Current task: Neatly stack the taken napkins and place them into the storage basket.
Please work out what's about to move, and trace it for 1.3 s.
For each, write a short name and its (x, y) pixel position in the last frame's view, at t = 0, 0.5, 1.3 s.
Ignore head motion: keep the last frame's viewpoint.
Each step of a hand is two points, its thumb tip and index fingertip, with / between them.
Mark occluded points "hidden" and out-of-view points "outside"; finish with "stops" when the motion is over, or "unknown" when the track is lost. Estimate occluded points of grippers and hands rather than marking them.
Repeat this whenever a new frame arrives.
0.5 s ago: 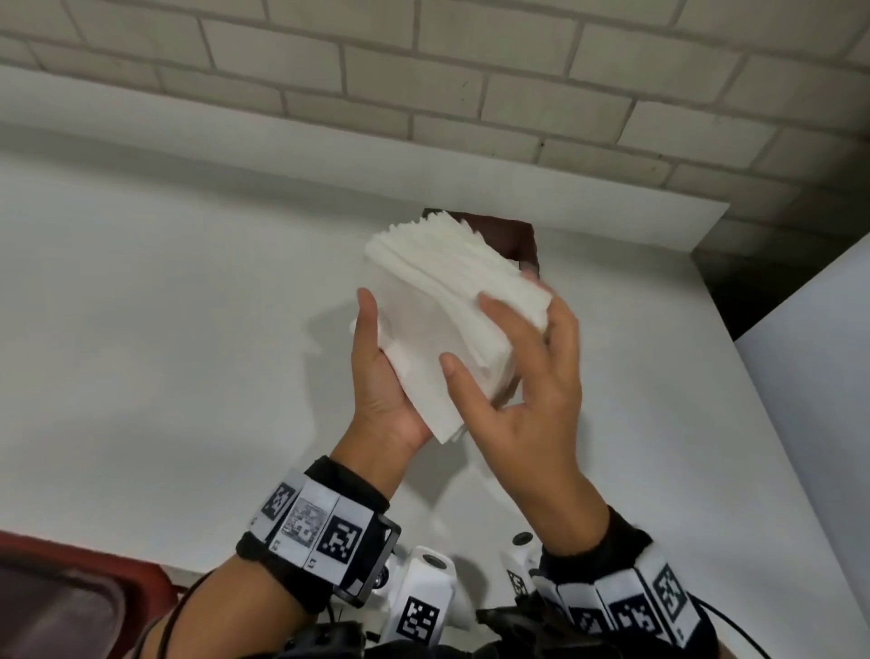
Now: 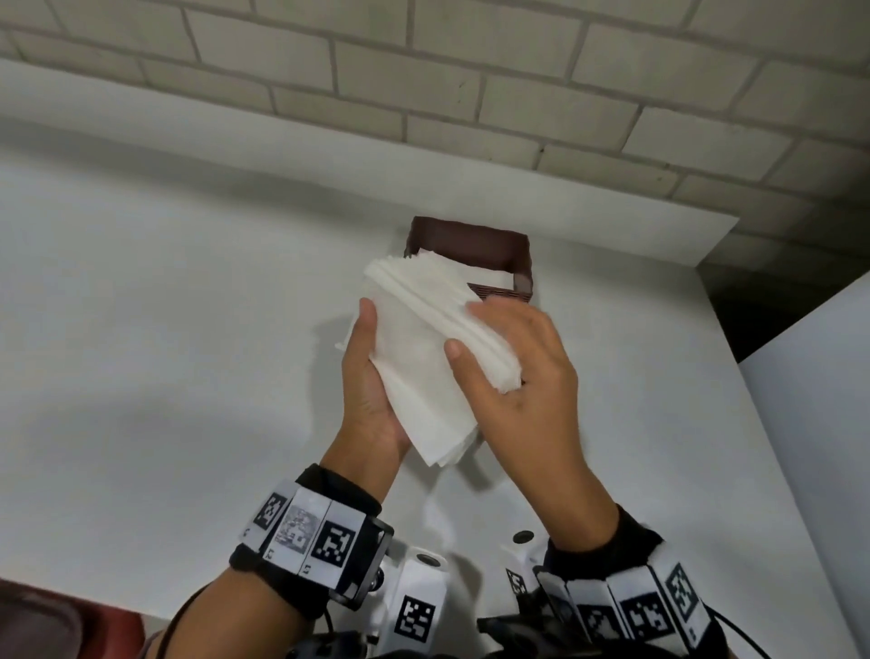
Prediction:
stack of white napkins: (435, 351) (468, 325) (478, 236)
left hand: (370, 298)/(435, 295) (416, 291)/(425, 284) (446, 212)/(416, 179)
right hand: (448, 345)/(469, 293) (509, 291)/(494, 295) (518, 218)/(531, 200)

